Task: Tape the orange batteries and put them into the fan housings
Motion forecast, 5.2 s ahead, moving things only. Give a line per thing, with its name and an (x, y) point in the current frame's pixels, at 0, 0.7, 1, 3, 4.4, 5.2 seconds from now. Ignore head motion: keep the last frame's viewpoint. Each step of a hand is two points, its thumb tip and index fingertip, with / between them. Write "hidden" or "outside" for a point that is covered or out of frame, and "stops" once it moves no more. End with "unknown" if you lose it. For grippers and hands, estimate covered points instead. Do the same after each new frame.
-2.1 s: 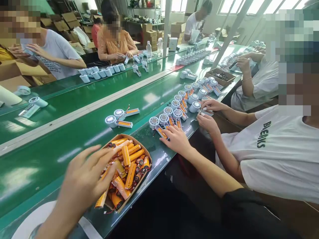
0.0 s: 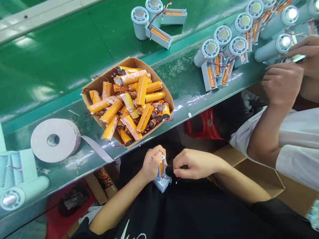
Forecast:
light blue fan housing: (162, 177) (161, 176) (146, 170) hidden (153, 179) (145, 183)
left hand: (161, 149)/(160, 160) (168, 148)/(161, 156) (146, 139)/(143, 150) unknown
right hand: (173, 173)/(182, 182) (164, 146)/(169, 162) (175, 159)/(178, 174) (171, 151)/(170, 137) (154, 200)/(151, 202) (160, 197)/(149, 198)

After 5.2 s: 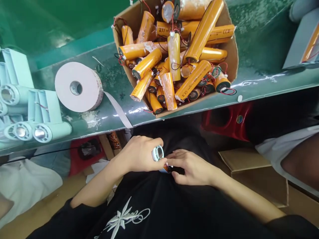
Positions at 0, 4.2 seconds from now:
left hand: (163, 158)/(156, 153) (14, 29)/(2, 20)

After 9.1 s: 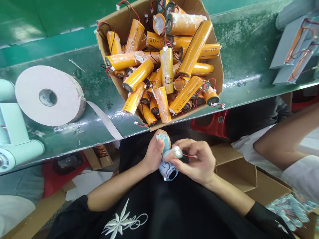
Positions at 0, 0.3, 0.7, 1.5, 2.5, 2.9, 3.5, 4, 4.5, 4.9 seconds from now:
light blue fan housing: (166, 159) (171, 157) (170, 158) (162, 174) (166, 155) (311, 98) hidden hidden hidden hidden
light blue fan housing: (289, 37) (289, 37) (289, 37) (289, 37) (289, 37) (289, 37) (289, 37) (289, 37) (289, 37) (308, 29)
orange battery with white tape: (173, 154) (210, 142) (186, 145) (176, 165) hidden hidden hidden hidden hidden hidden
orange battery with white tape: (295, 44) (295, 44) (295, 44) (295, 44) (295, 44) (295, 44) hidden hidden hidden outside
left hand: (159, 137)/(165, 142) (184, 155)/(174, 146) (180, 165)/(181, 154) (173, 178)/(175, 167) (172, 164)/(171, 142) (165, 166)/(166, 127) (166, 142)/(169, 130) (198, 152)/(199, 144) (191, 150)/(193, 144) (190, 150)/(190, 144)
right hand: (175, 158)/(193, 158) (211, 152)/(223, 139) (189, 147)/(187, 144) (177, 170)/(174, 169) (169, 177)/(163, 169) (249, 128)/(230, 123) outside (299, 29)/(296, 26) (284, 41)/(279, 39) outside

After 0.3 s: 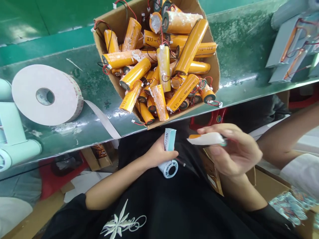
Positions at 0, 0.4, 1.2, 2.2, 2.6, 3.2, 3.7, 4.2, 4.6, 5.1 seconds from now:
light blue fan housing: (169, 156) (169, 157) (161, 173) (164, 154) (301, 94) hidden hidden hidden hidden hidden
light blue fan housing: (285, 37) (285, 37) (285, 37) (285, 37) (285, 37) (285, 37) (285, 37) (285, 37) (300, 29) (198, 193)
orange battery with white tape: (206, 139) (183, 143) (174, 163) hidden hidden hidden hidden hidden hidden hidden
orange battery with white tape: (290, 43) (290, 43) (290, 43) (290, 43) (290, 43) hidden hidden hidden outside (205, 168)
left hand: (182, 154)/(172, 145) (178, 164)/(179, 153) (171, 177)/(174, 166) (170, 163)/(169, 141) (162, 164)/(163, 126) (165, 142)/(168, 130) (196, 151)/(197, 143) (189, 149)/(191, 144) (188, 149)/(188, 143) unknown
right hand: (208, 150)/(219, 136) (187, 146)/(184, 142) (176, 169)/(172, 168) (168, 176)/(161, 168) (243, 125)/(226, 121) outside (292, 30)/(289, 27) (279, 41)/(273, 39) outside/(313, 14) (226, 197)/(218, 193)

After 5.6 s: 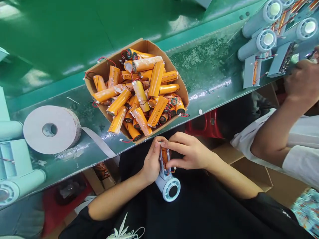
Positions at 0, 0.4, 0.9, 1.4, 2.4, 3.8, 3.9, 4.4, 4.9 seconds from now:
light blue fan housing: (167, 176) (168, 181) (163, 189) (162, 189) (138, 178) (125, 173) (128, 176) (156, 176) (156, 176)
orange battery with white tape: (164, 158) (165, 166) (160, 174) (159, 177) (152, 177) (231, 157) (213, 140) (184, 137) (194, 86)
left hand: (157, 141)/(168, 146) (157, 149)/(166, 150) (150, 156)/(161, 156) (149, 159)/(160, 159) (130, 195)/(139, 173) (95, 178)/(116, 160) (97, 170)/(118, 158) (165, 178)/(164, 162) (160, 163)/(161, 166)
right hand: (164, 164)/(158, 147) (167, 159)/(159, 159) (166, 167)/(157, 168) (164, 173)/(157, 173) (155, 190)/(156, 175) (254, 155)/(240, 140) (235, 148)/(229, 136) (196, 136)/(200, 125) (200, 94)/(198, 96)

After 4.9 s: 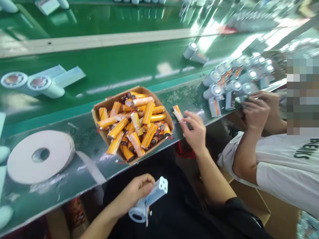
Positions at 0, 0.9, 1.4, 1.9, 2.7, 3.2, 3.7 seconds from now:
light blue fan housing: (149, 200) (156, 184) (153, 186) (157, 186) (157, 185) (154, 181) (160, 183)
left hand: (153, 183)/(154, 189) (156, 190)/(157, 180) (156, 194)/(157, 181) (157, 195)/(159, 184) (157, 193)/(159, 184) (157, 193)/(157, 179) (159, 192)/(162, 182)
right hand: (182, 120)/(181, 121) (147, 181)/(145, 181) (146, 187)/(146, 188) (151, 184)/(145, 185) (149, 186)/(145, 184) (144, 182)/(147, 182) (153, 184)/(149, 183)

